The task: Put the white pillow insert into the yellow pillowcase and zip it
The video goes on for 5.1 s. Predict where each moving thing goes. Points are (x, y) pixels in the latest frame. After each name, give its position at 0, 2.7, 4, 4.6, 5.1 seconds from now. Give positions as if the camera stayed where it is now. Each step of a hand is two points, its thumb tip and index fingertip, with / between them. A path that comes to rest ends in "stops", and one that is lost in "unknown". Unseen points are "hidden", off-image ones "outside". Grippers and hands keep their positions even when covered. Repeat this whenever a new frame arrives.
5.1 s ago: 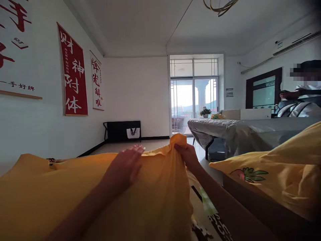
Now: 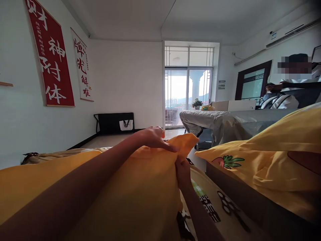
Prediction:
yellow pillowcase: (100, 194) (83, 180) (101, 178) (89, 185) (87, 190)
left hand: (174, 151)/(162, 148) (80, 123)/(84, 121) (158, 130)/(148, 135) (141, 130)/(133, 135) (147, 131)/(137, 137)
right hand: (174, 154)/(173, 160) (135, 117)/(142, 127) (160, 166)/(158, 175) (155, 170)/(156, 179) (134, 186)/(134, 181)

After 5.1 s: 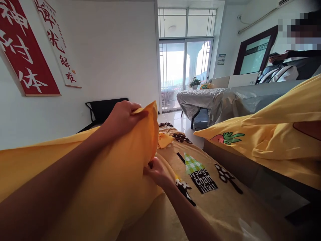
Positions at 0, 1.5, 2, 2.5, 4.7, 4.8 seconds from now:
yellow pillowcase: (85, 184) (87, 179) (76, 180) (94, 179) (82, 186) (82, 187)
white pillow insert: hidden hidden hidden hidden (77, 176) (84, 173)
left hand: (146, 113)/(135, 121) (142, 129)/(134, 135) (137, 124)/(129, 130) (128, 126)/(125, 130) unknown
right hand: (138, 171)/(137, 166) (154, 154)/(150, 153) (152, 180)/(151, 178) (149, 178)/(150, 175) (141, 170)/(142, 168) (141, 171)/(142, 168)

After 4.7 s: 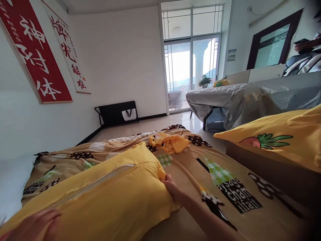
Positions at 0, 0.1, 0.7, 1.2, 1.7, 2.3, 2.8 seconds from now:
yellow pillowcase: (95, 197) (95, 199) (112, 190) (112, 191) (108, 194) (106, 193) (102, 197)
white pillow insert: (90, 186) (97, 182) (106, 182) (105, 182) (101, 183) (99, 182) (91, 187)
right hand: (159, 179)/(159, 176) (159, 180)/(159, 177) (164, 171)/(164, 173) (168, 166)/(170, 174) (167, 168)/(169, 176) (164, 181)/(162, 175) (166, 187)/(163, 181)

